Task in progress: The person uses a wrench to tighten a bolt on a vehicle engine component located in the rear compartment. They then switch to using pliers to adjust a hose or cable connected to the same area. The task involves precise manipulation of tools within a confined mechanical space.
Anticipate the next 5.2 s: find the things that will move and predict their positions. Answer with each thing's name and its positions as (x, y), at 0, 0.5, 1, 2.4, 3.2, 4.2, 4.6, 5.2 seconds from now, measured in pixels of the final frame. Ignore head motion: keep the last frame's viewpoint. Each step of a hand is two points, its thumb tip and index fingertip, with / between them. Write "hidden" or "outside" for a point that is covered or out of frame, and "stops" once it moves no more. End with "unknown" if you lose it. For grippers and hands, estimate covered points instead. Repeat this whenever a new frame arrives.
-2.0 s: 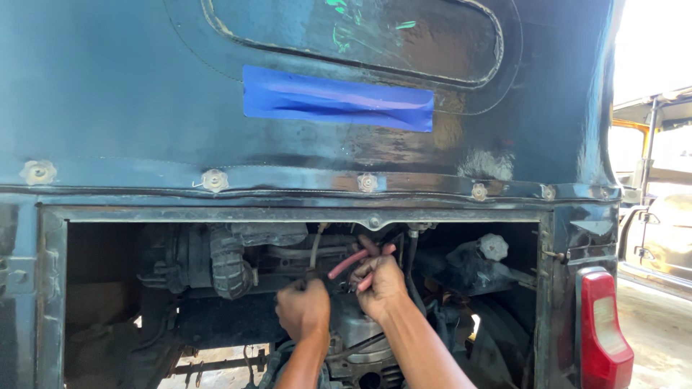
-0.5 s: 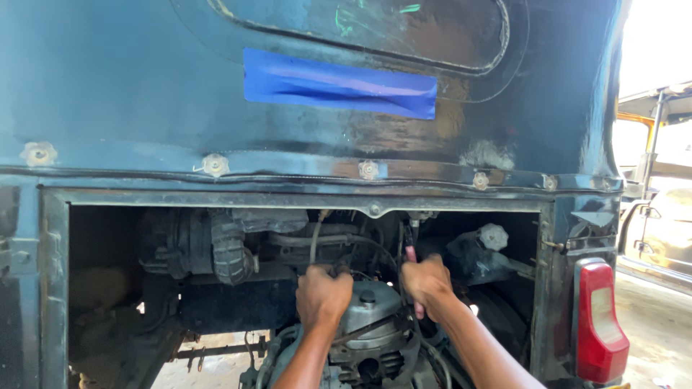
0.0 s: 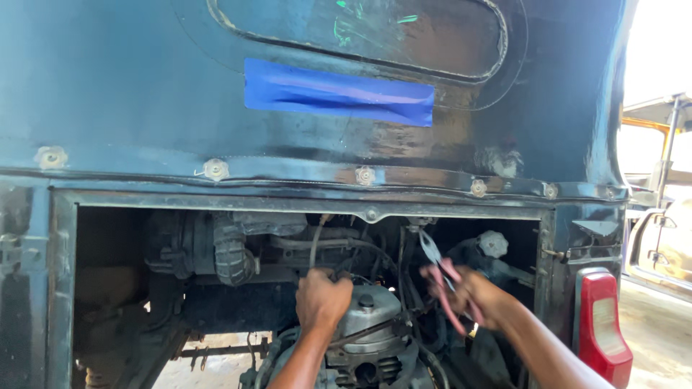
pink-handled pliers: (444, 276) (412, 286) (405, 269) (411, 266) (430, 280) (408, 271) (399, 266) (384, 267)
silver L-shaped hex wrench: hidden hidden hidden hidden hidden hidden (385, 302) (350, 281)
left hand: (346, 274)/(335, 274) (352, 276)/(343, 278) (352, 276)/(338, 275) (355, 282)/(343, 282) (354, 284)/(341, 282) (361, 288)/(350, 292) (395, 327)/(391, 316) (336, 293)/(327, 298)
right hand: (457, 302)/(433, 270) (407, 274)/(401, 298) (399, 285)/(390, 265) (407, 285)/(411, 303) (428, 269)/(425, 292) (406, 266)/(389, 276) (396, 277)/(384, 254) (384, 276)/(373, 253)

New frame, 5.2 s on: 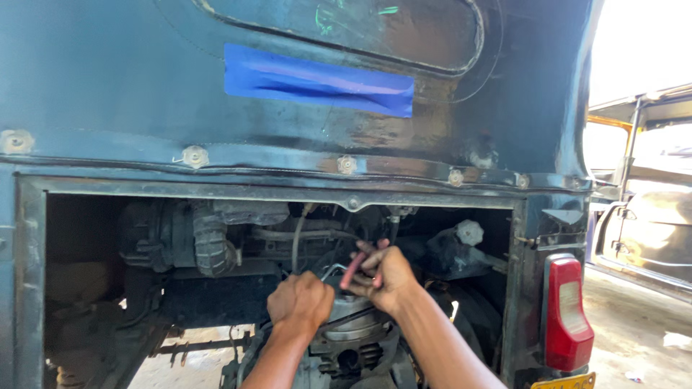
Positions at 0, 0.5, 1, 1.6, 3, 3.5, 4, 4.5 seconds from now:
pink-handled pliers: (367, 256) (373, 251) (378, 249) (382, 246) (418, 248) (397, 259) (383, 248) (401, 259)
silver L-shaped hex wrench: (333, 270) (327, 270) (322, 270) (321, 271) (322, 268) (324, 271) stops
left hand: (320, 282)/(311, 288) (309, 285)/(291, 294) (312, 280)/(292, 296) (310, 282)/(293, 296) (313, 283)/(292, 294) (313, 284)/(298, 294) stops
right hand: (367, 265)/(356, 243) (359, 255)/(354, 262) (371, 249)/(373, 266) (374, 251)/(381, 258) (434, 279)/(405, 257) (396, 281)/(387, 263) (377, 256)/(372, 260) (397, 263)/(393, 278)

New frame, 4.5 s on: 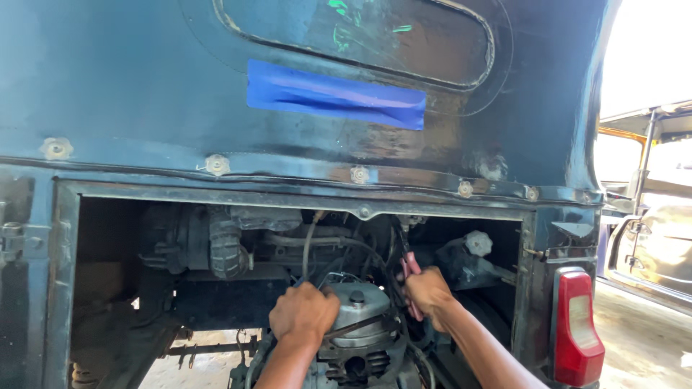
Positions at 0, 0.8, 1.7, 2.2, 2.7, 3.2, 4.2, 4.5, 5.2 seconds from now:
pink-handled pliers: (410, 266) (414, 261) (353, 244) (354, 244) (355, 244) (358, 249) (364, 254) (361, 251) (357, 239)
silver L-shaped hex wrench: (329, 277) (324, 270) (301, 273) (303, 271) (303, 273) stops
left hand: (326, 288)/(310, 299) (324, 282)/(306, 297) (308, 295)/(299, 303) stops
right hand: (405, 270)/(402, 284) (432, 297)/(401, 277) (342, 245)/(349, 235) (344, 253)/(357, 221) (346, 250)/(372, 230) (350, 252)/(363, 230) (362, 242)/(358, 237) (351, 257)/(358, 231) (350, 244)/(356, 220)

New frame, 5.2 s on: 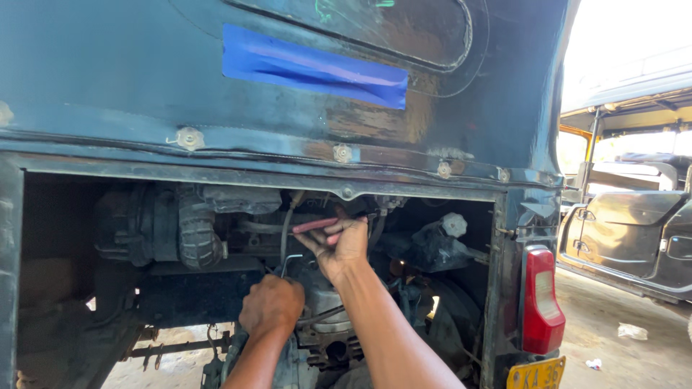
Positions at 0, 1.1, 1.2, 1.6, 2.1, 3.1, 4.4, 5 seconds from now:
pink-handled pliers: (337, 224) (332, 218) (332, 218) (330, 219) (342, 244) (345, 263) (409, 248) (380, 258)
silver L-shaped hex wrench: (285, 264) (284, 263) (284, 263) (284, 264) (285, 265) (297, 256) (306, 267) (306, 265)
left hand: (287, 284)/(279, 292) (287, 284)/(276, 291) (286, 285)/(276, 291) (287, 285)/(277, 291) (288, 283)/(277, 291) (298, 274)/(285, 286) (295, 282)/(285, 289) (293, 279)/(284, 286)
right hand: (332, 228)/(334, 206) (331, 217)/(338, 223) (332, 217)/(339, 224) (328, 220)/(326, 214) (359, 231)/(331, 232) (361, 275)/(337, 253) (399, 268)/(405, 259) (372, 273)/(375, 264)

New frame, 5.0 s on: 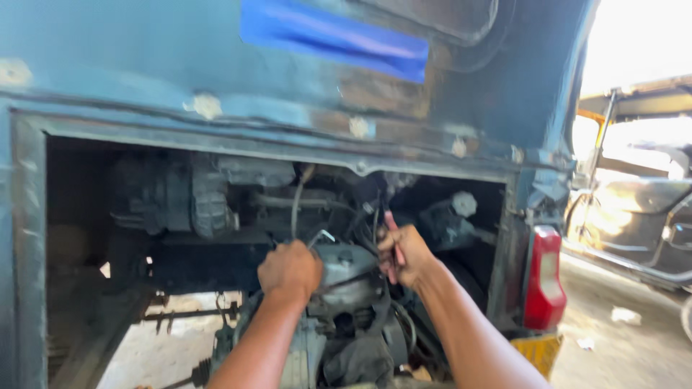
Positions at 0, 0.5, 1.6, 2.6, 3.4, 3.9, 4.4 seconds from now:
pink-handled pliers: (393, 232) (418, 217) (403, 211) (393, 231) (388, 257) (416, 256) (437, 289)
silver L-shaped hex wrench: (320, 236) (320, 233) (322, 236) (328, 239) (330, 243) (336, 229) (414, 278)
black rubber hose with clamp: (384, 211) (392, 205) (376, 214) (370, 216) (384, 236) stops
left hand: (307, 248)/(298, 256) (304, 249)/(300, 253) (307, 251)/(303, 254) (313, 254)/(307, 255) (313, 260)/(306, 259) (325, 242)/(309, 253) (418, 303)/(419, 319)
right hand: (384, 247)/(387, 239) (401, 224)/(419, 223) (412, 239)/(415, 241) (383, 244)/(376, 237) (388, 296)/(389, 264) (396, 284)/(422, 251) (432, 267)/(408, 281)

